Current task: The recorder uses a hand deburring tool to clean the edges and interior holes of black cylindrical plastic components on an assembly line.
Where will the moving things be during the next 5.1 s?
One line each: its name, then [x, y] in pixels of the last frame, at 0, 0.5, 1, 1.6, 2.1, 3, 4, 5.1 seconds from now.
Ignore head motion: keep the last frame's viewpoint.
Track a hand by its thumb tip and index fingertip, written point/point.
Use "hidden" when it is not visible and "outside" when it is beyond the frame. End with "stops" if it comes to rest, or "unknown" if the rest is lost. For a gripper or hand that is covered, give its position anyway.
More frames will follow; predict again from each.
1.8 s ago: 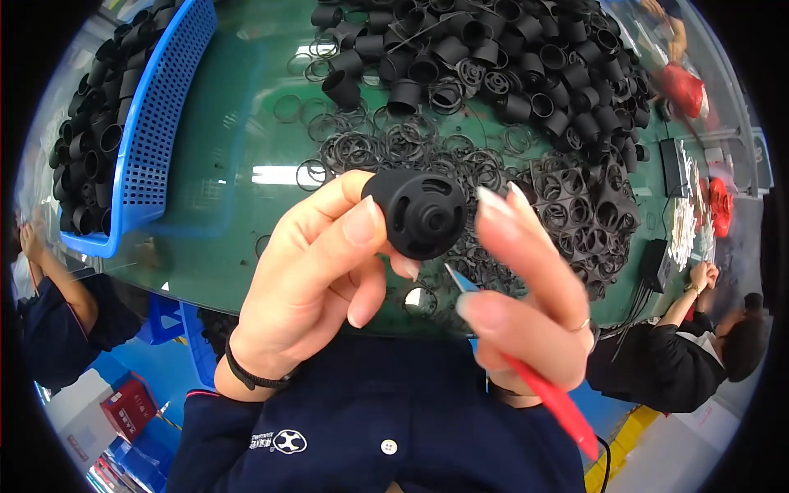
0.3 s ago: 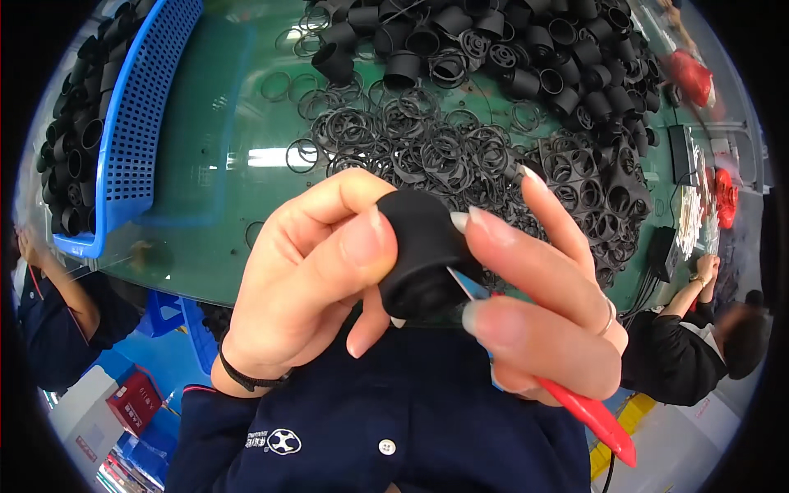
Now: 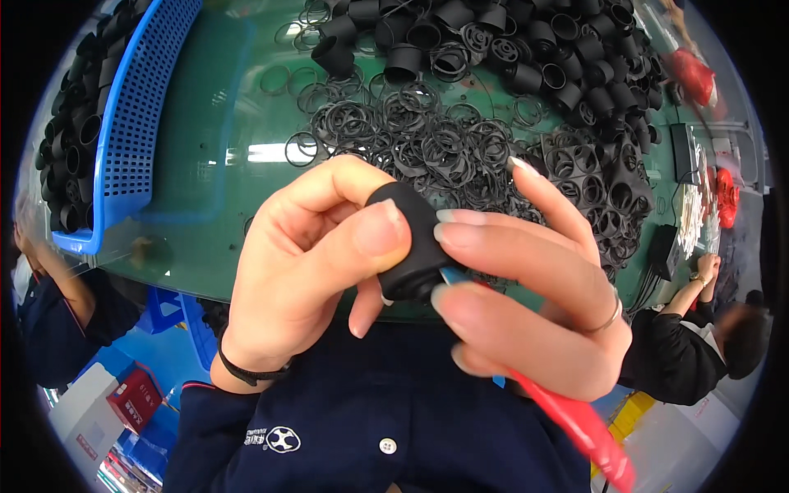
red deburring knife: [542, 394] [530, 388] [535, 390] [492, 395] [603, 288] [559, 381] [551, 383] [598, 308]
black plastic cylinder: [409, 244] [447, 286] [423, 235] [410, 251] [422, 227] [438, 248] [430, 248] [421, 243]
left hand: [374, 215]/[407, 213] [373, 202]/[439, 252] [379, 230]/[423, 194] [366, 235]/[411, 235] [310, 185]/[403, 205] [401, 279]/[433, 228] [412, 291]/[424, 212] [338, 227]/[421, 192]
right hand: [468, 347]/[478, 288] [495, 346]/[532, 302] [496, 424]/[483, 305] [426, 371]/[461, 300] [525, 219]/[545, 187] [487, 326]/[501, 285] [503, 388]/[501, 299] [550, 246]/[534, 202]

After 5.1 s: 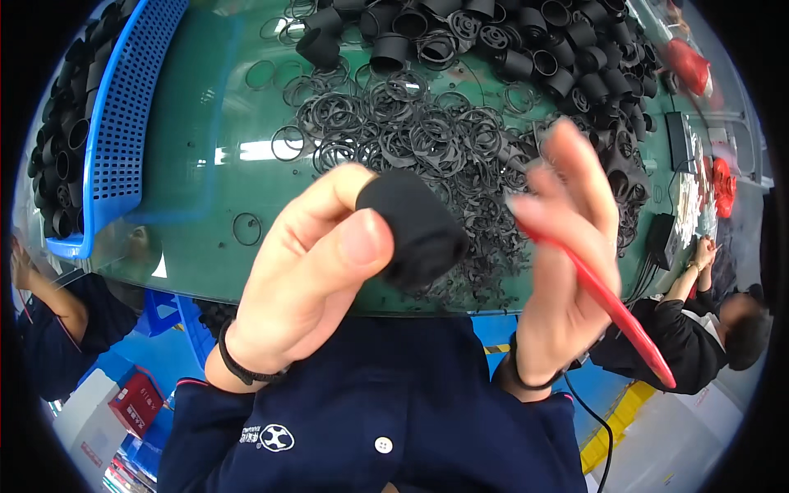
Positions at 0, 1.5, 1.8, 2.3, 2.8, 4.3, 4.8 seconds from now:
red deburring knife: [602, 296] [576, 248] [589, 290] [570, 365] [557, 388] [626, 363] [555, 381]
black plastic cylinder: [413, 229] [408, 249] [436, 210] [441, 235] [446, 266] [429, 241] [428, 223]
left hand: [321, 211]/[414, 177] [367, 197]/[405, 226] [398, 221]/[424, 182] [392, 257]/[429, 193] [364, 246]/[421, 221] [352, 224]/[426, 203] [362, 204]/[427, 169]
right hand: [550, 231]/[532, 186] [543, 192]/[555, 160] [527, 237]/[533, 203] [489, 336]/[500, 270] [501, 308]/[535, 291] [605, 286]/[598, 228] [503, 365]/[502, 288]

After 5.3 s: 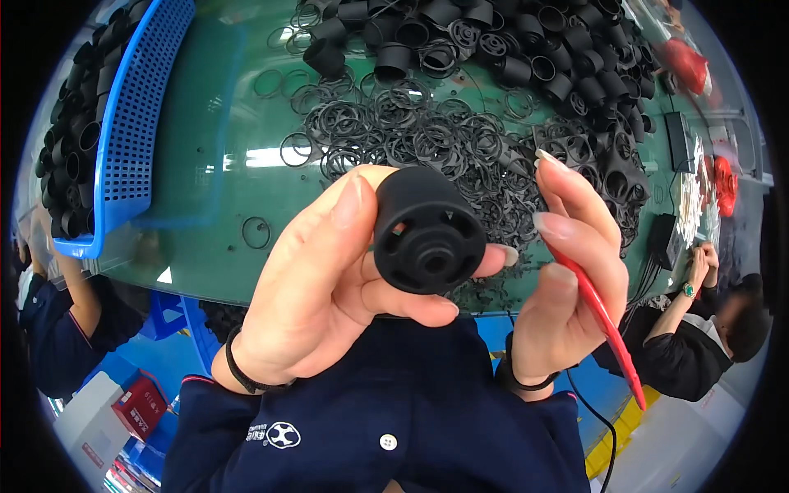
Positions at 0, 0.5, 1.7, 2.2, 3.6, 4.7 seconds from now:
red deburring knife: [594, 308] [496, 165] [556, 281] [584, 305] [631, 320] [570, 284]
black plastic cylinder: [427, 232] [309, 247] [284, 274] [271, 256] [320, 318] [318, 345]
black plastic cylinder: [392, 63] [392, 63] [400, 240] [353, 166] [417, 266] [418, 297]
left hand: [294, 153]/[421, 149] [292, 192]/[312, 174] [423, 313]/[364, 160] [288, 170]/[320, 157] [350, 215]/[406, 248] [308, 224]/[358, 281]
right hand: [552, 284]/[538, 222] [452, 124]/[449, 104] [588, 318]/[469, 254] [559, 325]/[499, 221] [621, 314]/[525, 76] [495, 246]/[488, 195]

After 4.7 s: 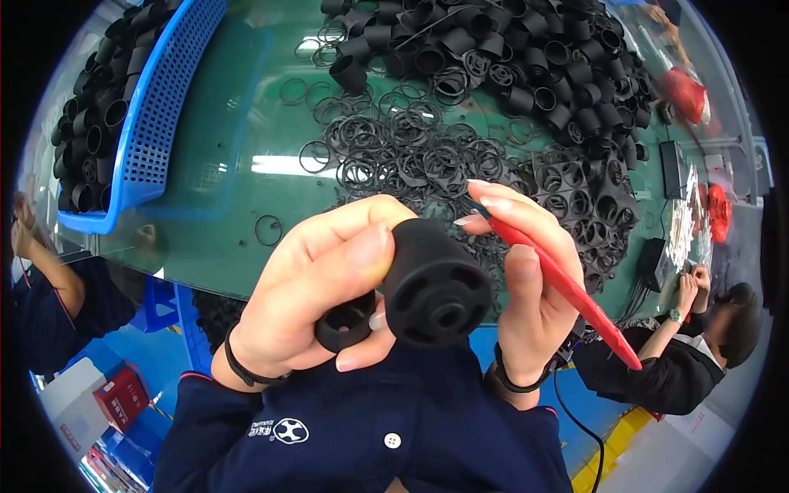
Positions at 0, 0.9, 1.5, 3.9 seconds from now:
red deburring knife: [561, 281] [538, 259] [482, 196] [511, 190]
right hand: [497, 248]/[493, 204] [465, 225]/[457, 200] [444, 190]/[431, 164] [464, 181]/[454, 162]

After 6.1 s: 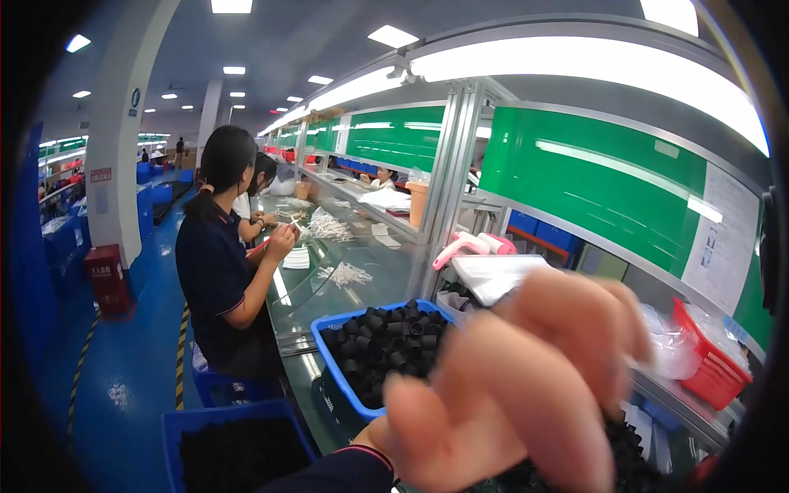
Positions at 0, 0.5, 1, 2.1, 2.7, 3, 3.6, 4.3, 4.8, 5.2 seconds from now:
red deburring knife: hidden hidden hidden outside [573, 451] [563, 465] [511, 456] [528, 397] [533, 368] [538, 371]

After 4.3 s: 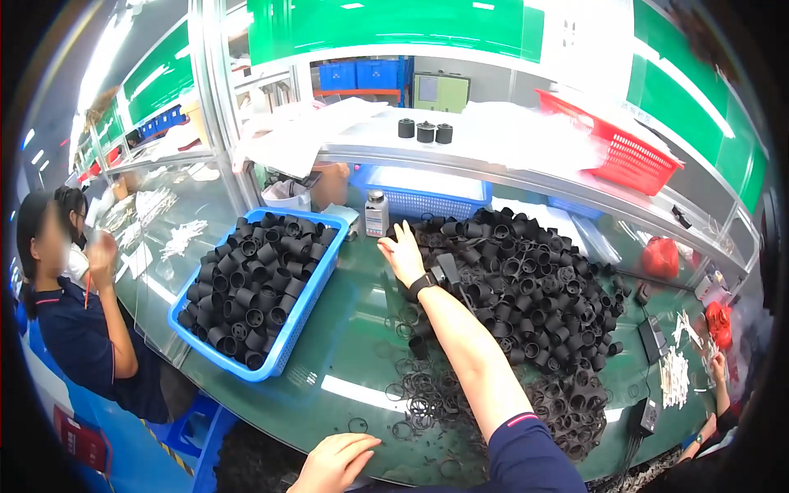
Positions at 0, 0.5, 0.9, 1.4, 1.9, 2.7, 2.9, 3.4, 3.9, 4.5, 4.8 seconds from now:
red deburring knife: [399, 252] [389, 219] [395, 219] [414, 243] [431, 268] [447, 284] [413, 283] [358, 280] [408, 299] [436, 340] [437, 357]
black plastic cylinder: hidden hidden hidden hidden [336, 283] [336, 283] [336, 283] [339, 268] [385, 298] [371, 357] [367, 350]
handful of black plastic cylinders: hidden hidden hidden hidden [388, 284] [388, 284] [388, 284] [386, 275] [413, 307] [413, 349] [416, 359]
left hand: [374, 457]/[380, 444] [346, 439]/[349, 428] [348, 434]/[350, 423] [367, 444]/[371, 432] [357, 425]/[362, 412] [367, 441]/[373, 430] [365, 447]/[371, 436] [352, 441]/[356, 430] [369, 446]/[375, 435] [365, 416]/[363, 396] [373, 374]/[374, 347]
right hand: [381, 248]/[382, 240] [386, 237]/[391, 235] [389, 234]/[393, 239] [405, 258]/[411, 266] [418, 288]/[421, 293] [417, 294]/[409, 294] [361, 272]/[357, 269] [342, 272]/[346, 265] [389, 295]/[390, 288] [416, 334]/[414, 324] [421, 351]/[418, 338]

